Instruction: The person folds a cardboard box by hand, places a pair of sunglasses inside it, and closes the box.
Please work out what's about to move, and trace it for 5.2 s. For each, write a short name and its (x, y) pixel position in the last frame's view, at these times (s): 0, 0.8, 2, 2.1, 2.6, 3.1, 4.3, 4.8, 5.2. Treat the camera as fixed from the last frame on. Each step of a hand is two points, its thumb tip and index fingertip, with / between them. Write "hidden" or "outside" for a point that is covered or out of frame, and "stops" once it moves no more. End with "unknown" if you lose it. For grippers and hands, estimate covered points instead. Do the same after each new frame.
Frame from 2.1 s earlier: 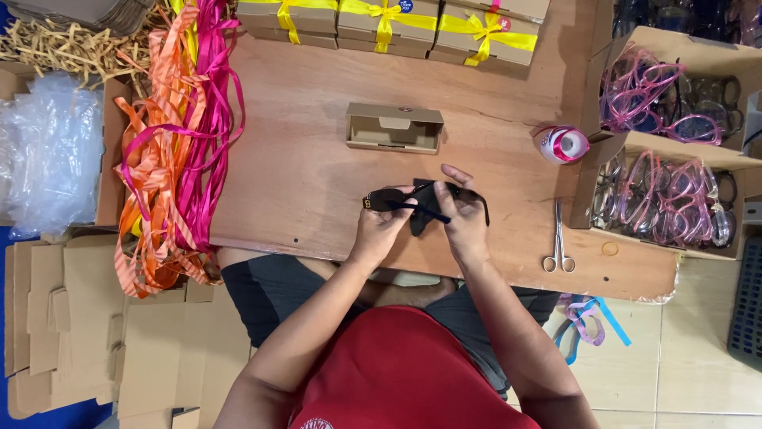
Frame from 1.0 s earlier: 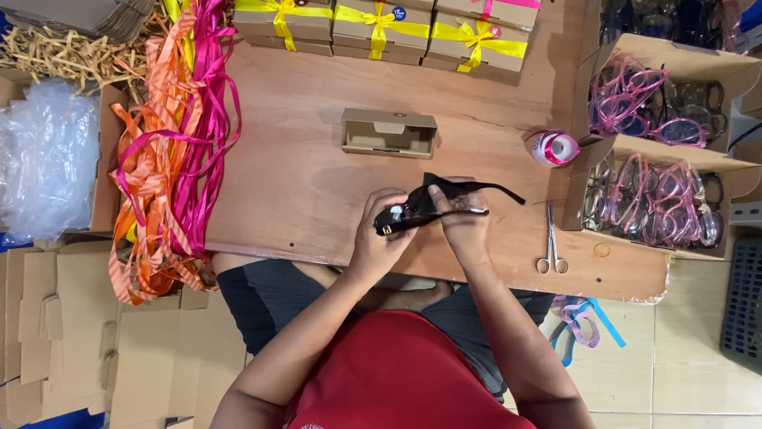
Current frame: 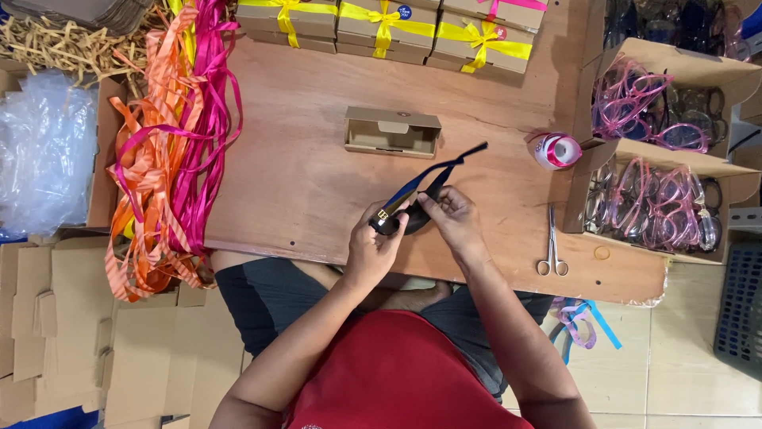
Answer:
black sunglasses: (411, 201) (420, 208) (389, 205) (389, 203) (401, 211) (393, 204) stops
black cleaning cloth: (419, 213) (425, 208) (488, 179) (469, 189) (406, 224) (408, 211) stops
left hand: (409, 213)/(408, 199) (414, 227)/(416, 212) (386, 218)/(385, 197) (392, 216)/(382, 194) (402, 219)/(391, 207) (393, 218)/(390, 208) (392, 204)/(384, 197) stops
right hand: (424, 199)/(427, 201) (419, 201)/(425, 194) (501, 170)/(499, 172) (482, 188)/(485, 189) (408, 231)/(417, 202) (408, 238)/(413, 197) (410, 232)/(417, 191) (404, 231)/(405, 201) (408, 226)/(406, 198)

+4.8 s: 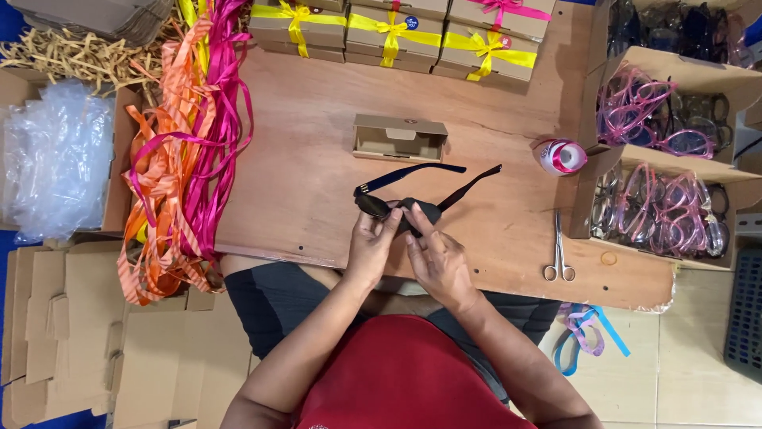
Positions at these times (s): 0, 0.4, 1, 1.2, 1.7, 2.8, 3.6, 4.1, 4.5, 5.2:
black sunglasses: (400, 205) (400, 206) (401, 202) (396, 204) (389, 200) (403, 195) (398, 194) (406, 200) (401, 199) (416, 203)
black cleaning cloth: (418, 214) (422, 216) (421, 225) (420, 237) (422, 201) (423, 221) (417, 224) (419, 233) (421, 232) (423, 213)
left hand: (399, 210)/(394, 202) (401, 209)/(394, 204) (407, 217)/(404, 215) (404, 215)/(401, 209) (393, 207)/(395, 204) (407, 202)/(409, 201) (405, 203)/(406, 204) (412, 212)/(413, 210) (407, 209)/(407, 209) (420, 226)/(415, 231)
right hand: (413, 236)/(414, 206) (416, 232)/(415, 203) (433, 227)/(439, 197) (432, 222)/(434, 205) (428, 234)/(423, 210) (412, 248)/(406, 224) (428, 231)/(431, 217) (422, 222)/(431, 196) (424, 224)/(424, 219) (419, 215)/(446, 172)

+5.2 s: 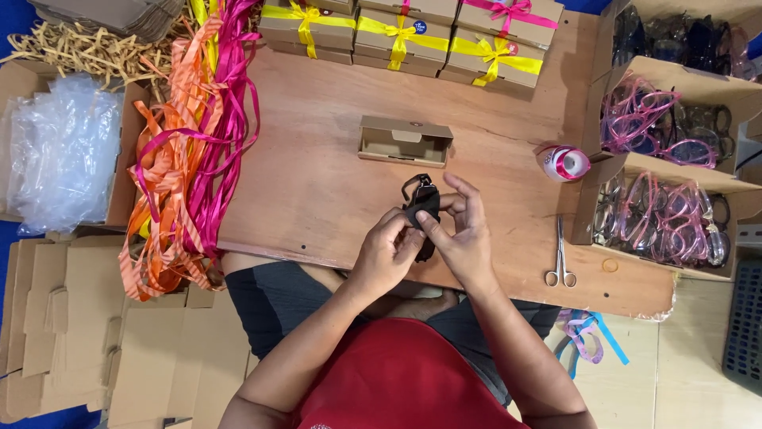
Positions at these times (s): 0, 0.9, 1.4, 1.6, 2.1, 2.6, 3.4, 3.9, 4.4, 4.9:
black sunglasses: (419, 204) (430, 203) (427, 205) (430, 203) (432, 207) (434, 209) (429, 210) (420, 211) (418, 213) (437, 204)
black cleaning cloth: (425, 214) (424, 212) (431, 209) (425, 218) (419, 216) (424, 216) (443, 224) (432, 236) (427, 237) (426, 226)
left hand: (423, 227)/(417, 232) (426, 233)/(423, 232) (426, 232)/(425, 231) (426, 233)/(422, 231) (428, 238)/(426, 238) (430, 240)/(428, 238) (428, 242)/(426, 240) (405, 238)/(412, 238) (396, 237)/(403, 238) (409, 238)/(402, 218)
right hand: (422, 216)/(449, 174) (428, 214)/(453, 172) (448, 209)/(463, 177) (431, 224)/(451, 183) (444, 212)/(461, 178) (445, 211)/(462, 178) (463, 222)/(473, 186) (453, 229)/(448, 198) (444, 230)/(439, 199) (437, 226)/(448, 188)

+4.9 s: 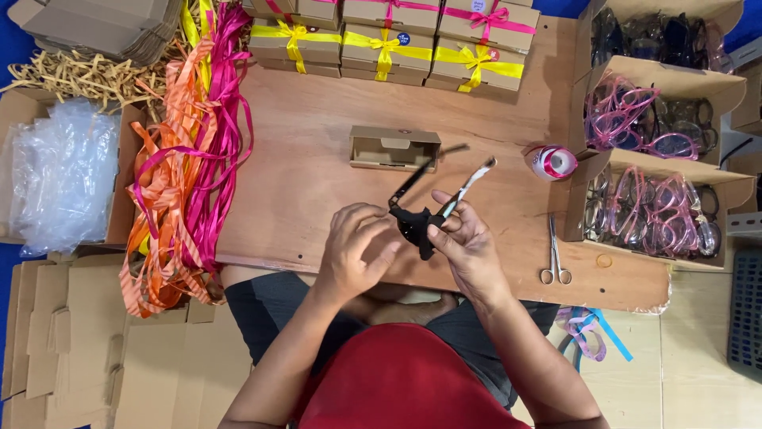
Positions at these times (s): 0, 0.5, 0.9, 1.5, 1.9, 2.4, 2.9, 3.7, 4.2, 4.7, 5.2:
black sunglasses: (426, 209) (423, 211) (420, 212) (424, 212) (425, 213) (431, 207) (422, 205) (402, 199) (425, 212) (430, 211) (425, 208)
black cleaning cloth: (417, 230) (414, 230) (443, 213) (451, 209) (487, 195) (418, 214) (401, 216) (475, 207) (428, 216) (427, 207) (420, 234)
left hand: (400, 242)/(392, 223) (420, 245)/(410, 238) (417, 248)/(408, 241) (410, 246)/(402, 237) (406, 246)/(398, 238) (403, 231)/(397, 225) (410, 237)/(399, 230) (377, 231)/(366, 227) (402, 247)/(390, 235) (412, 253)/(399, 244) (420, 251)/(387, 211)
right hand: (427, 230)/(436, 193) (422, 235)/(433, 203) (465, 203)/(477, 179) (460, 212)/(475, 182) (516, 184)/(518, 176) (442, 212)/(439, 201) (421, 220)/(437, 199) (504, 189)/(507, 187) (427, 205)/(442, 186) (427, 203)/(440, 179) (423, 213)/(429, 203)

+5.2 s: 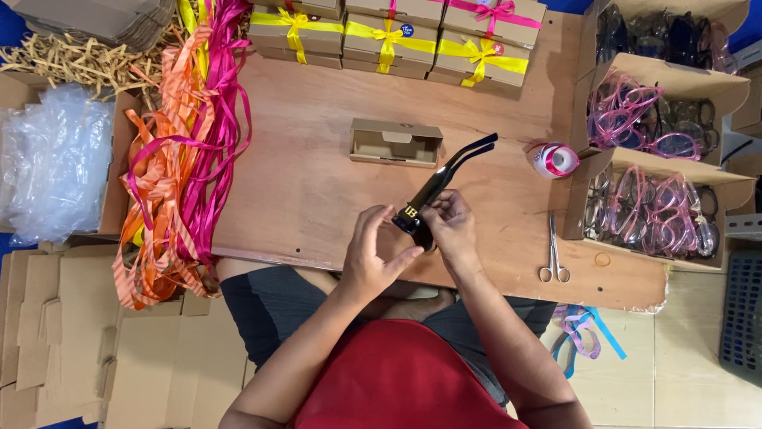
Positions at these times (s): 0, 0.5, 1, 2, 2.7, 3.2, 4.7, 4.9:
black sunglasses: (425, 203) (434, 211) (434, 212) (412, 207) (401, 204) (393, 200) (393, 208) (391, 207)
black cleaning cloth: (420, 229) (419, 225) (430, 202) (499, 186) (417, 227) (426, 219) (449, 206) (456, 197)
left hand: (420, 246)/(389, 205) (418, 234)/(407, 209) (412, 236)/(403, 214) (404, 238)/(390, 215) (389, 215)/(403, 217) (384, 210)/(399, 209) (398, 229)/(405, 230) (406, 235)/(402, 221)
right hand: (423, 208)/(430, 198) (412, 215)/(426, 193) (420, 200)/(431, 191) (512, 174)/(519, 169) (410, 236)/(416, 196) (443, 214)/(443, 212) (461, 199)/(471, 178) (456, 196)/(472, 168)

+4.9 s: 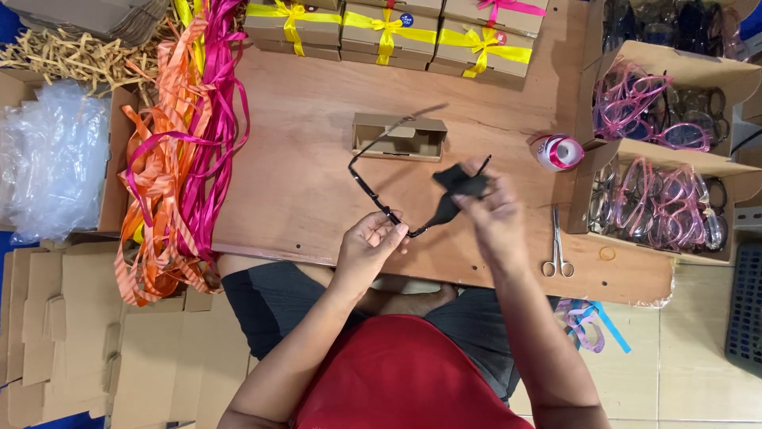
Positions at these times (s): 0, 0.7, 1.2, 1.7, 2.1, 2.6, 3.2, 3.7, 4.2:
black sunglasses: (391, 203) (400, 194) (397, 194) (410, 191) (412, 194) (421, 204) (426, 207) (427, 200) (432, 199)
black cleaning cloth: (456, 192) (468, 208) (413, 212) (414, 214) (409, 210) (440, 211) (419, 209) (435, 213) (428, 218)
left hand: (405, 231)/(402, 217) (405, 229)/(391, 204) (408, 229)/(396, 208) (409, 229)/(396, 206) (403, 236)/(395, 210) (422, 239)/(403, 216) (416, 239)/(400, 218) (406, 229)/(393, 209) (416, 234)/(389, 200)
right hand: (456, 191)/(472, 162) (470, 222)/(481, 193) (418, 241)/(421, 201) (416, 239)/(408, 221) (412, 236)/(406, 223) (455, 210)/(466, 178) (450, 220)/(461, 184) (456, 205)/(457, 179) (431, 213)/(446, 180)

